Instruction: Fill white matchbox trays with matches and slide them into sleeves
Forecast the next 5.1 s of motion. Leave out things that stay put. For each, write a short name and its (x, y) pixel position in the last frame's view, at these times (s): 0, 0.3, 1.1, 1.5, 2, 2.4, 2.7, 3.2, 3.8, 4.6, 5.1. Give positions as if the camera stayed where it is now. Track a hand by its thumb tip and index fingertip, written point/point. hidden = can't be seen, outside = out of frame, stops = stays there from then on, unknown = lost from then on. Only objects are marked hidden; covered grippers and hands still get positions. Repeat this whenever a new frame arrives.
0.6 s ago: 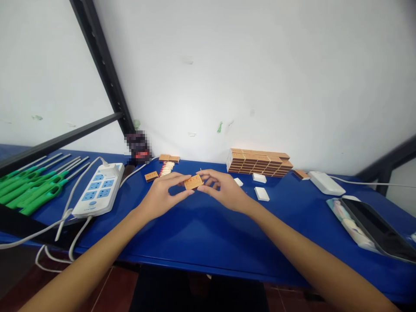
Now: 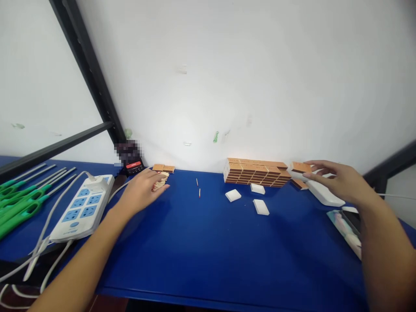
orange matchbox sleeve: (302, 167) (284, 169) (287, 173) stops
white matchbox tray: (233, 195) (233, 195) (233, 195) (227, 200) (194, 214) (191, 211) (191, 210) (185, 201) (198, 229) (188, 205) (187, 207)
red-tipped match: (200, 192) (200, 192) (200, 192) (200, 192) (200, 195) (200, 187) (198, 184) (186, 197) (197, 228) hidden hidden
left hand: (170, 187)/(170, 181) (169, 188)/(167, 186) (161, 191)/(159, 184) (177, 193)/(177, 185) (192, 222)/(190, 212) (190, 218)/(187, 210) (189, 217)/(186, 209) (186, 207)/(180, 204) (195, 239)/(191, 227) (188, 213)/(183, 207) (187, 214)/(183, 208)
right hand: (299, 172)/(302, 164) (289, 174)/(292, 168) (259, 187)/(257, 185) (231, 203)/(232, 206) (202, 196)/(201, 194) (200, 185)/(203, 186) (198, 184)/(197, 182) (190, 194)/(192, 196) (165, 196)/(166, 192) (192, 196)/(196, 199) (191, 207)/(193, 209)

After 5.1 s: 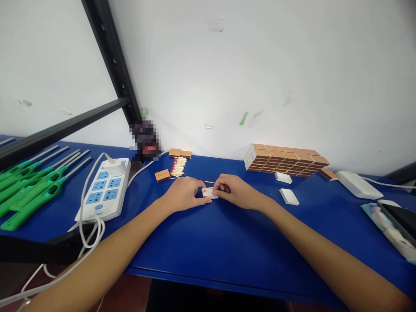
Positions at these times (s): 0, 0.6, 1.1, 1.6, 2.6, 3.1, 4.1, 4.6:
white matchbox tray: (209, 192) (220, 216) (225, 226) (218, 214) (208, 192) (214, 206) (213, 198) (213, 199)
red-tipped match: hidden hidden hidden (194, 175) (208, 179) hidden hidden hidden
left hand: (211, 200)/(206, 194) (221, 226)/(212, 216) (224, 237)/(212, 223) (218, 224)/(207, 213) (211, 201)/(201, 196) (215, 214)/(203, 207) (213, 207)/(208, 197) (213, 208)/(209, 197)
right hand: (215, 193)/(217, 195) (206, 180)/(209, 182) (174, 181)/(176, 180) (195, 175)/(197, 177) (209, 180)/(212, 182) (190, 175)/(191, 174) (231, 183)/(233, 186) (230, 182)/(232, 185)

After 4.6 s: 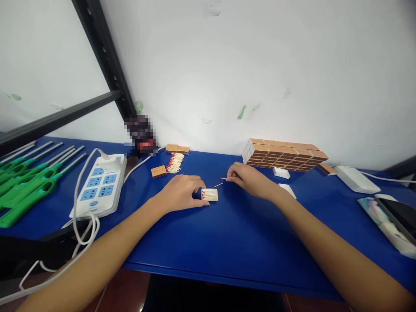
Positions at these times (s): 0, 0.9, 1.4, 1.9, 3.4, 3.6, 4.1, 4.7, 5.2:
white matchbox tray: (209, 194) (207, 192) (217, 213) (215, 210) (214, 205) (212, 203) (208, 194) (205, 194) (203, 196)
red-tipped match: (224, 179) (210, 185) hidden hidden hidden hidden hidden hidden hidden
red-tipped match: hidden hidden hidden hidden hidden (180, 174) (208, 181) (207, 178) (207, 182)
left hand: (209, 203)/(205, 193) (207, 200)/(202, 191) (216, 224)/(206, 211) (214, 222)/(202, 211) (214, 215)/(200, 209) (212, 211)/(200, 206) (209, 202)/(199, 197) (207, 205)/(198, 195) (201, 204)/(195, 196)
right hand: (227, 178)/(229, 180) (217, 185)/(218, 188) (178, 175)/(178, 172) (179, 173)/(181, 173) (175, 175)/(178, 175) (185, 173)/(188, 174) (213, 179)/(215, 182) (209, 182)/(211, 184) (209, 181)/(211, 184)

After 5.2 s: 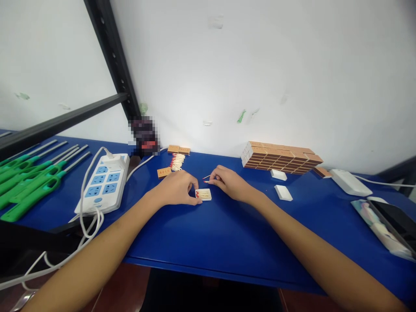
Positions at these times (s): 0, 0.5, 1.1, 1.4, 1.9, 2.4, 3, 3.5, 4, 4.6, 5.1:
white matchbox tray: (203, 195) (201, 196) (181, 202) (178, 196) stops
red-tipped match: hidden hidden hidden (179, 174) (174, 193) hidden hidden hidden hidden hidden hidden
left hand: (202, 202)/(196, 195) (200, 205)/(193, 199) (178, 209)/(174, 204) (175, 203)/(171, 196) (175, 204)/(171, 197) (174, 203)/(171, 196) stops
right hand: (210, 181)/(211, 184) (206, 177)/(208, 178) (177, 172)/(178, 173) (182, 173)/(184, 174) (178, 192)/(180, 194) (180, 171)/(182, 173) (181, 170)/(183, 172) (184, 173)/(185, 174) (182, 183)/(183, 185) (178, 174)/(180, 175) (179, 180)/(181, 180)

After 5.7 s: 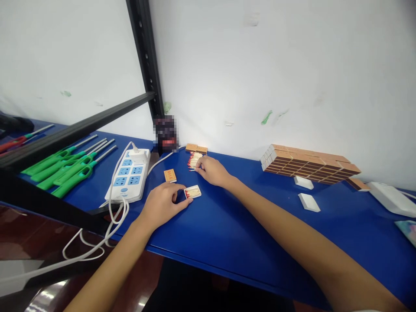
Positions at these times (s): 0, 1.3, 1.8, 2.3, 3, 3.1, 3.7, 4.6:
right hand: (197, 169)/(197, 170) (198, 167)/(198, 168) (190, 181)/(191, 183) (194, 166)/(194, 166) (192, 188)/(192, 191) (191, 185)/(191, 188) (195, 165)/(195, 166) (197, 163)/(195, 163)

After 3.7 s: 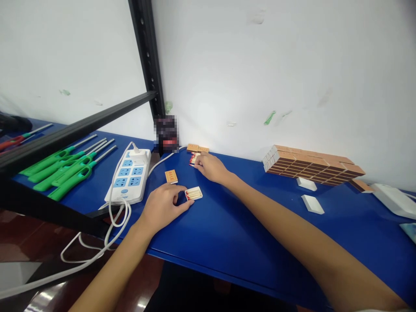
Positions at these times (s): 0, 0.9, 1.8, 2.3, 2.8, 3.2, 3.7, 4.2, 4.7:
red-tipped match: hidden hidden hidden hidden hidden (194, 174) (191, 189) hidden hidden
right hand: (196, 166)/(196, 167) (198, 163)/(197, 164) (197, 169)/(198, 169) (196, 168)/(198, 167) (196, 167)/(197, 166) (195, 174)/(198, 175) (196, 169)/(197, 170) (200, 167)/(202, 168) (201, 170)/(203, 170)

